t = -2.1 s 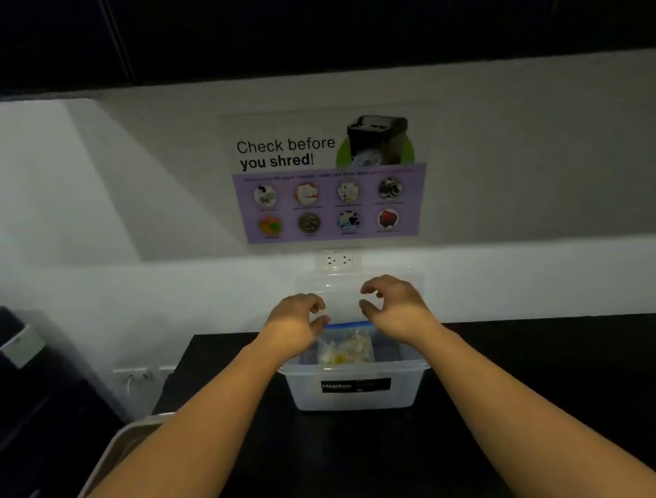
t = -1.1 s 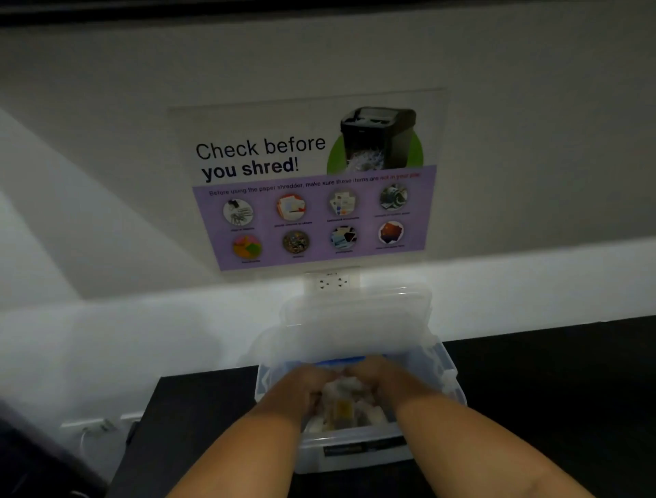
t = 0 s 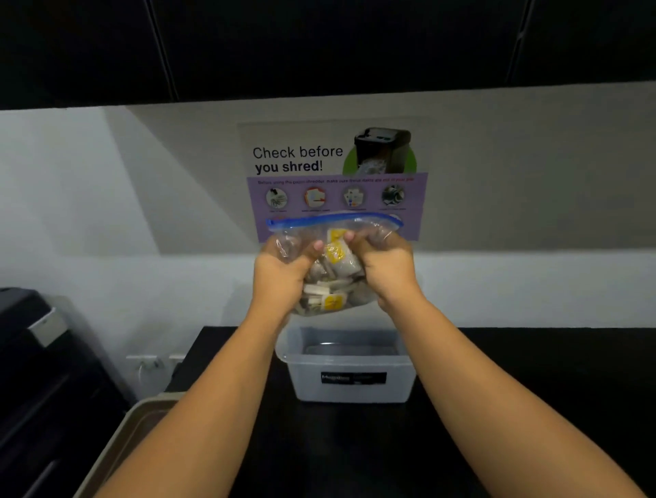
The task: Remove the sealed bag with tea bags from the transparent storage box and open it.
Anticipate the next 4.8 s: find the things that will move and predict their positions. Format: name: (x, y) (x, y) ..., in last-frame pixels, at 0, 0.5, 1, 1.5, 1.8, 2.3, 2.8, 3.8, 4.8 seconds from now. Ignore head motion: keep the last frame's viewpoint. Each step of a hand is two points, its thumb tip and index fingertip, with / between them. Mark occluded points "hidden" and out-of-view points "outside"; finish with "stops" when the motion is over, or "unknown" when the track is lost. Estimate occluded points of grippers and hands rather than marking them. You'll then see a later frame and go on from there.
clear zip bag with blue seal: (334, 264) (315, 403) (320, 484) (303, 482) (301, 489) (305, 477) (297, 481) (306, 486) outside
left hand: (322, 244)/(309, 238) (297, 374)/(288, 363) (292, 465)/(287, 445) (259, 449)/(259, 430) (252, 451)/(254, 433) (245, 446)/(251, 440) (245, 441)/(251, 442) (324, 437)/(326, 423) (271, 451)/(279, 453)
right hand: (344, 237)/(349, 242) (334, 359)/(338, 359) (349, 455)/(353, 453) (328, 431)/(336, 414) (260, 443)/(265, 426) (248, 440)/(253, 429) (290, 433)/(290, 428) (352, 438)/(362, 480) (309, 475)/(298, 475)

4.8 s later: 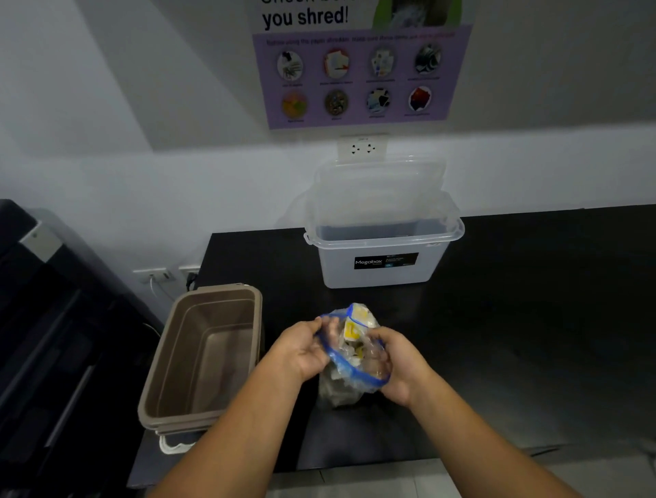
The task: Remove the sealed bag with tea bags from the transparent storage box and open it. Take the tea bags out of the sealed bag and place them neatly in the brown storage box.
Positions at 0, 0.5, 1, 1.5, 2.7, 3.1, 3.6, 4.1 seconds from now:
clear zip bag with blue seal: (351, 357) (340, 357) (351, 361) (351, 367) (299, 343) (297, 349) (298, 351) (304, 351)
white tea bag with yellow tag: hidden hidden hidden (341, 338) (236, 302) hidden hidden hidden
left hand: (324, 322)/(334, 322) (346, 312)/(351, 334) (337, 324)/(350, 333) (324, 322)/(338, 334) (230, 298)/(230, 297) (239, 323)/(242, 322) (237, 318)/(243, 320) (296, 300)/(301, 295)
right hand: (365, 335)/(352, 338) (369, 319)/(360, 328) (366, 320)/(365, 330) (360, 330)/(346, 336) (320, 310)/(309, 319) (320, 312)/(309, 319) (322, 317)/(313, 326) (323, 317)/(315, 327)

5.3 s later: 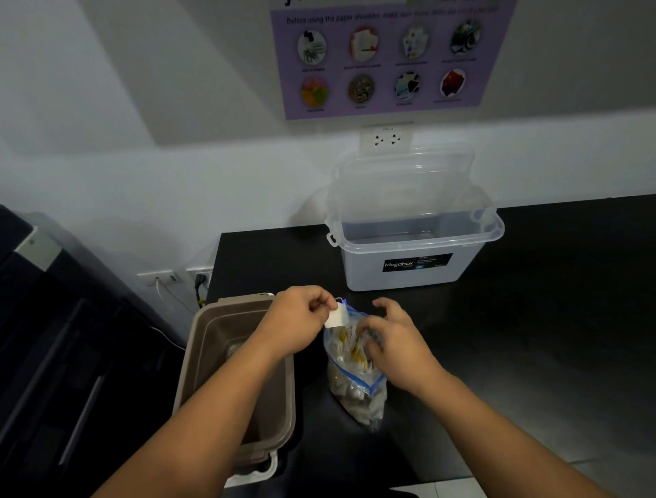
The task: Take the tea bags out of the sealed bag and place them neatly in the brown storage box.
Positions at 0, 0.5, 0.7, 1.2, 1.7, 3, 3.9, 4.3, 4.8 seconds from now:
clear zip bag with blue seal: (357, 370) (359, 372) (356, 376) (356, 376) (356, 376) (356, 376) (356, 376) (367, 372) (371, 372)
white tea bag with yellow tag: (336, 316) (305, 305) (284, 310) (269, 348) (277, 338) hidden hidden hidden hidden
white tea bag with yellow tag: hidden hidden hidden (329, 318) (341, 320) (271, 349) (274, 345) stops
left hand: (324, 308)/(335, 308) (302, 315)/(301, 301) (278, 307)/(275, 305) (270, 345)/(268, 344) (258, 335)/(261, 338) (259, 348)/(267, 351) (314, 302)/(315, 293) (353, 350)/(349, 348) (355, 362)/(340, 350)
right hand: (366, 339)/(355, 331) (348, 340)/(344, 332) (347, 317)/(347, 317) (331, 306)/(327, 300) (332, 300)/(328, 303) (281, 336)/(284, 332) (345, 312)/(336, 299) (371, 356)/(377, 353) (379, 359)/(383, 351)

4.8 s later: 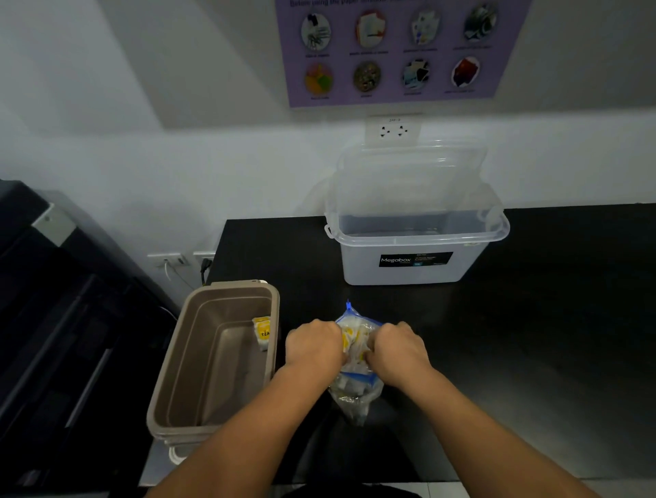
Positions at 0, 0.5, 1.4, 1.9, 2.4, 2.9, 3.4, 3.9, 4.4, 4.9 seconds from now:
white tea bag with yellow tag: hidden hidden (364, 326) (251, 288) (250, 345) (265, 346) stops
white tea bag with yellow tag: hidden (385, 315) (383, 310) (330, 291) (296, 293) (310, 298) (253, 305) (252, 357) (264, 352) (269, 344)
left hand: (341, 355)/(328, 342) (357, 329)/(365, 329) (360, 314)/(365, 314) (240, 291)/(246, 279) (249, 331)/(255, 330) (257, 336)/(264, 331) (256, 314)/(259, 300) (247, 359)/(248, 354) (263, 361)/(250, 357) (269, 345)/(254, 340)
right hand: (366, 354)/(372, 347) (382, 324)/(381, 318) (394, 310)/(384, 307) (341, 288)/(334, 283) (308, 288)/(298, 283) (319, 294)/(312, 286) (257, 300)/(251, 300) (268, 315)/(283, 294) (268, 316)/(270, 309) (268, 318)/(271, 311)

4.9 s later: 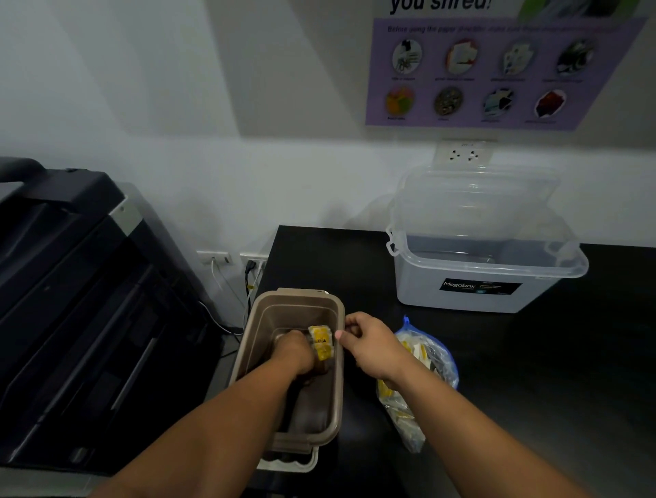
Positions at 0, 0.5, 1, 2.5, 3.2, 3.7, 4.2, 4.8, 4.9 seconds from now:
white tea bag with yellow tag: hidden hidden hidden hidden (426, 356) (407, 308) (328, 303) (321, 367) (323, 365)
white tea bag with yellow tag: hidden hidden hidden (470, 341) (461, 340) (449, 329) (390, 306) (364, 312) (367, 312)
left hand: (325, 356)/(306, 348) (317, 317)/(318, 314) (405, 355)/(411, 349) (426, 368)/(429, 362) (418, 338)/(421, 339) (412, 322)/(408, 300) (317, 311)/(319, 303) (309, 356)/(314, 359) (311, 349)/(316, 352)
right hand: (336, 330)/(336, 324) (403, 319)/(396, 312) (425, 360)/(430, 367) (478, 338)/(475, 337) (470, 336)/(463, 336) (457, 326)/(451, 326) (402, 301)/(394, 301) (377, 307)/(371, 307) (380, 308)/(373, 309)

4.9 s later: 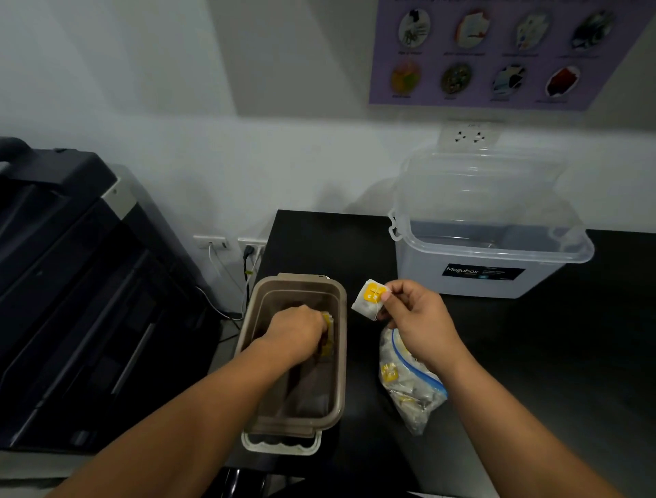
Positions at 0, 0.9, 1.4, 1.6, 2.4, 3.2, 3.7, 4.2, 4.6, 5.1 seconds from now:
clear zip bag with blue seal: (411, 380) (411, 380) (411, 380) (411, 380) (411, 380) (416, 376) (428, 379) (430, 376) (423, 377) (433, 378)
white tea bag with yellow tag: (371, 298) (326, 314) (321, 355) (323, 351) hidden (332, 360) (332, 360) (332, 360) hidden hidden
white tea bag with yellow tag: hidden hidden hidden hidden hidden hidden (432, 336) (462, 328) (468, 328) (467, 320)
left hand: (312, 335)/(317, 338) (328, 312)/(329, 308) (313, 356)/(313, 355) (309, 344)/(311, 341) (389, 299)/(380, 300) (391, 348)/(402, 344) (393, 342)/(400, 339) (422, 333)/(430, 331) (421, 354)/(424, 354) (445, 325)/(449, 316)
right hand: (383, 294)/(377, 294) (334, 310)/(329, 311) (338, 327)/(344, 307) (340, 328)/(342, 307) (422, 311)/(420, 300) (414, 355)/(424, 355) (434, 345)/(444, 347) (461, 336)/(470, 326) (468, 334)/(475, 323) (466, 319)/(471, 314)

